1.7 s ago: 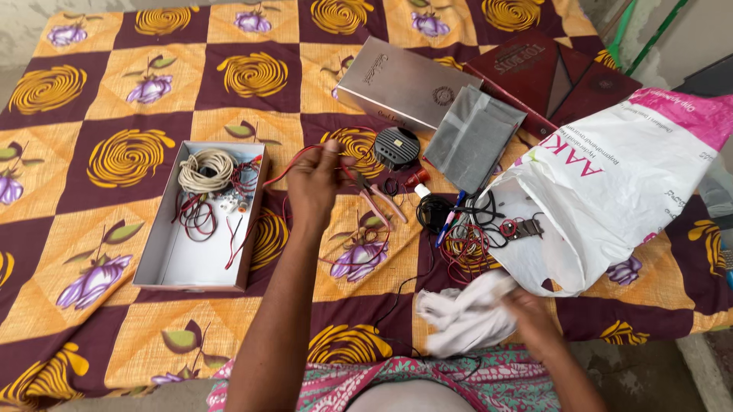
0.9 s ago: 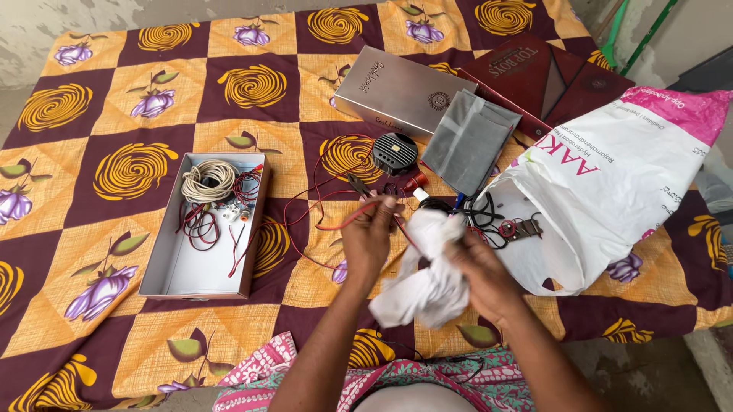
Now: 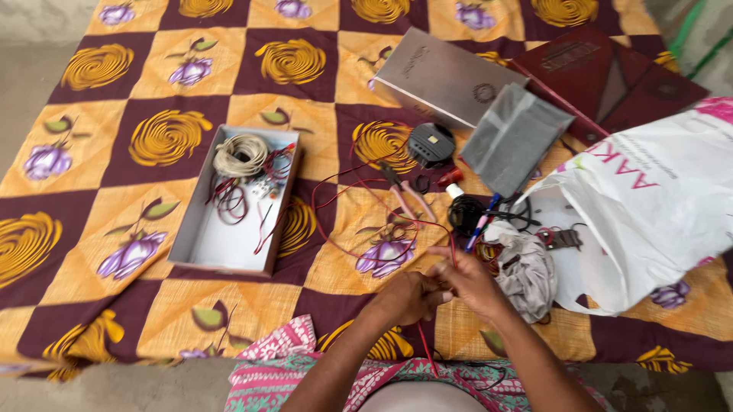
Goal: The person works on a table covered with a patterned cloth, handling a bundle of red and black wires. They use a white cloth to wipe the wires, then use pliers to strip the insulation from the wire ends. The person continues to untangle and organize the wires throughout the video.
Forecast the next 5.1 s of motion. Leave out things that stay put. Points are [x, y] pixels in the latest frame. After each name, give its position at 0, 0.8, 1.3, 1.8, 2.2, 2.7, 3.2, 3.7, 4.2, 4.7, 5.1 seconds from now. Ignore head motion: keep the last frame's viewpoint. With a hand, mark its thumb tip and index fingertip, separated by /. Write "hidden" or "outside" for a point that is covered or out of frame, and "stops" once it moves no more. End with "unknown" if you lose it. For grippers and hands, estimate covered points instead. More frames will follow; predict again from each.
long red and black wire: [372, 227] [375, 229] [377, 224] [386, 205] [403, 219] [396, 228] [388, 220] [384, 215] [381, 219] [389, 222] [380, 221]
pink-handled pliers: [403, 191] [403, 191] [403, 191] [403, 191] [403, 191] [403, 191] [405, 176] [403, 176] [428, 165] [464, 191] [450, 228]
short red wire piece: [262, 228] [262, 228] [262, 213] hidden hidden hidden hidden hidden hidden hidden hidden
left hand: [446, 291]/[437, 297] [299, 201]/[285, 201] [279, 228]/[272, 234] [385, 230]/[392, 223] [394, 242]/[396, 237] [370, 222]/[366, 212] [378, 216]/[374, 202] [387, 205]/[392, 208] [384, 231]/[386, 232] [385, 243]/[388, 243] [393, 233]/[395, 233]
right hand: [441, 262]/[430, 251] [472, 266]/[460, 261] [452, 268]/[449, 257] [428, 243]/[432, 192] [420, 292]/[415, 279] [412, 293]/[413, 288] [419, 201]/[426, 188] [407, 213]/[427, 191] [426, 192]/[425, 168] [471, 221]/[462, 190] [458, 271]/[450, 252]

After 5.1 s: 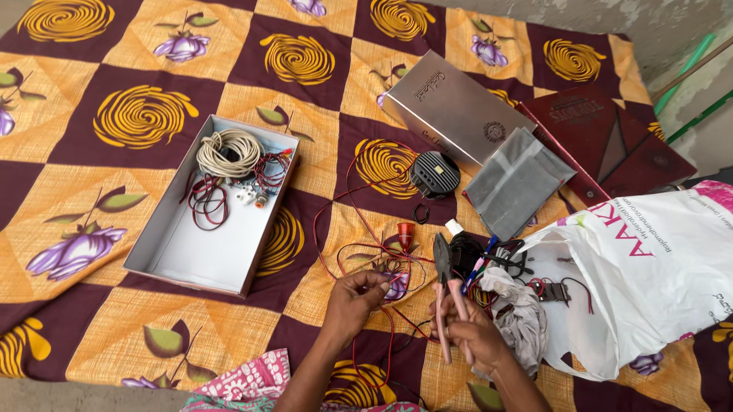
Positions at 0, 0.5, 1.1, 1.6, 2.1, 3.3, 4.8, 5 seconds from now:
pink-handled pliers: [448, 288] [434, 316] [449, 282] [443, 273] [446, 277] [437, 321] [435, 315] [441, 306]
left hand: [386, 285]/[388, 286] [396, 281]/[400, 279] [406, 288]/[402, 305] [412, 293]/[416, 297] [419, 297]/[418, 300] [418, 283]/[415, 290] [405, 280]/[408, 284] [400, 281]/[405, 288]
right hand: [447, 333]/[440, 310] [442, 363]/[425, 320] [434, 315]/[433, 291] [428, 300]/[425, 297] [432, 310]/[429, 302] [439, 368]/[426, 336] [441, 349]/[434, 318] [446, 346]/[442, 332]

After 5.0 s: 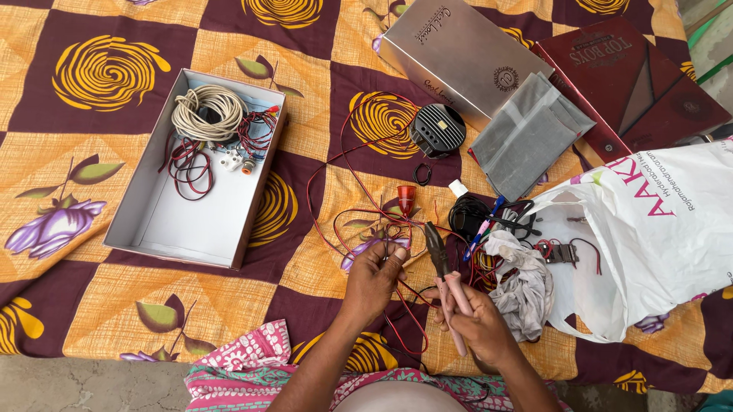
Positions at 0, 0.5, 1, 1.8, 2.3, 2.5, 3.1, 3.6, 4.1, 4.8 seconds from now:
pink-handled pliers: [446, 278] [436, 244] [435, 243] [433, 246] [448, 255] [435, 287] stops
left hand: [402, 253]/[406, 259] [418, 283]/[424, 295] [417, 281]/[417, 278] [413, 283]/[407, 278] [402, 264]/[406, 265] [396, 249]/[399, 253] [404, 254]/[406, 257] stops
right hand: [450, 317]/[446, 303] [430, 278]/[425, 253] [428, 272]/[426, 266] [428, 274]/[420, 260] [439, 296]/[435, 286] [445, 328]/[427, 307] [432, 334]/[421, 292] [431, 331]/[421, 299] [433, 330]/[421, 303] [434, 326]/[429, 289]

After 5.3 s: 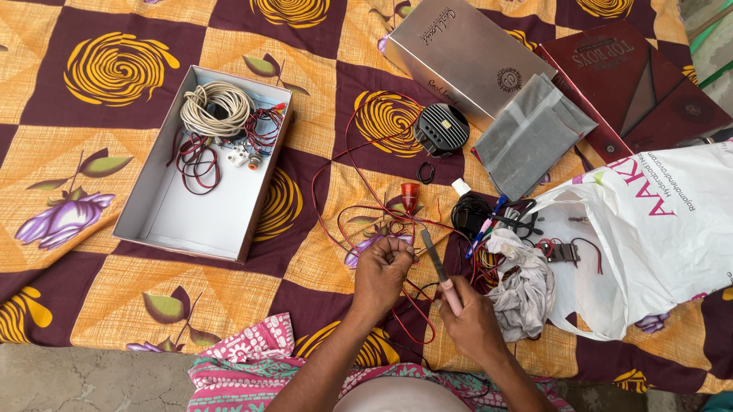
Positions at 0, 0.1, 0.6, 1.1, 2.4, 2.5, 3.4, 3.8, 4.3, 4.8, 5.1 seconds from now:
long red and black wire: [376, 232] [375, 232] [377, 237] [371, 236] [391, 270] [392, 277] [408, 301] [412, 298] [411, 304] [416, 308] [415, 308]
pink-handled pliers: [443, 278] [449, 278] [445, 229] [404, 154] [423, 197] stops
left hand: [408, 252]/[411, 252] [406, 251]/[410, 251] [393, 252]/[395, 256] [366, 264]/[374, 262] [416, 320]/[402, 281] [416, 321]/[396, 276] [299, 303]/[317, 314] [385, 316]/[399, 317] [382, 327]/[394, 335] [415, 346]/[427, 354] [416, 338]/[421, 346]
right hand: [436, 304]/[439, 295] [438, 302]/[439, 292] [448, 266]/[453, 242] [433, 178]/[413, 157] [428, 312]/[419, 291] [421, 334]/[412, 310] [476, 329]/[463, 315] [436, 385]/[438, 372] [440, 370]/[441, 358] [430, 349]/[435, 335] [433, 355]/[426, 340]

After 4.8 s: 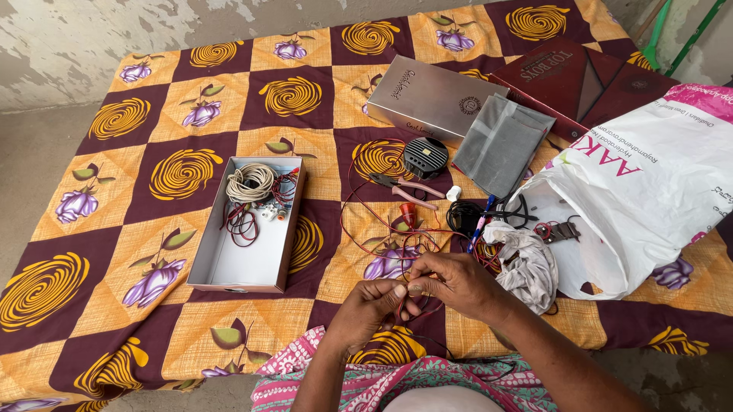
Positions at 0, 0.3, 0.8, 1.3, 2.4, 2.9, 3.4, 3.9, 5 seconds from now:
long red and black wire: [396, 256] [397, 258] [399, 260] [402, 261] [404, 264] [405, 268] [408, 266] [406, 265] [410, 259]
left hand: [403, 287]/[417, 296] [405, 284]/[414, 294] [405, 281]/[411, 282] [403, 275]/[406, 276] [396, 280]/[391, 264] [416, 293]/[409, 302] [399, 295]/[413, 284] [397, 281]/[401, 282] [403, 270]/[406, 262]
right hand: [411, 283]/[416, 275] [414, 287]/[408, 278] [423, 276]/[420, 269] [427, 277]/[423, 268] [420, 287]/[418, 284] [434, 273]/[430, 268] [431, 272]/[428, 267] [429, 272]/[426, 265] [429, 267]/[419, 258]

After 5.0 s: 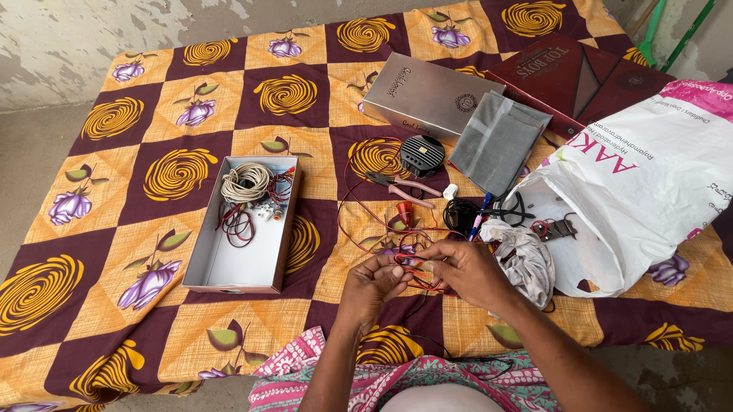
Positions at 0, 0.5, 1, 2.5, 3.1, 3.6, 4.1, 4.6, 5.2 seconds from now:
long red and black wire: [407, 257] [411, 236] [421, 228] [418, 227] [416, 227] [411, 227] [414, 251] [417, 255] [400, 247]
left hand: [400, 269]/[402, 261] [399, 233]/[392, 228] [419, 227]/[427, 230] [407, 222]/[415, 229] [390, 214]/[403, 220] [360, 215]/[370, 223] [409, 231]/[418, 246] [407, 240]/[421, 257] [358, 230]/[366, 242]
right hand: [426, 265]/[416, 257] [431, 245]/[420, 238] [455, 220]/[448, 211] [448, 237]/[442, 231] [456, 263]/[457, 259] [449, 230]/[446, 237] [414, 248]/[425, 243] [436, 234]/[436, 234] [441, 248]/[439, 250]

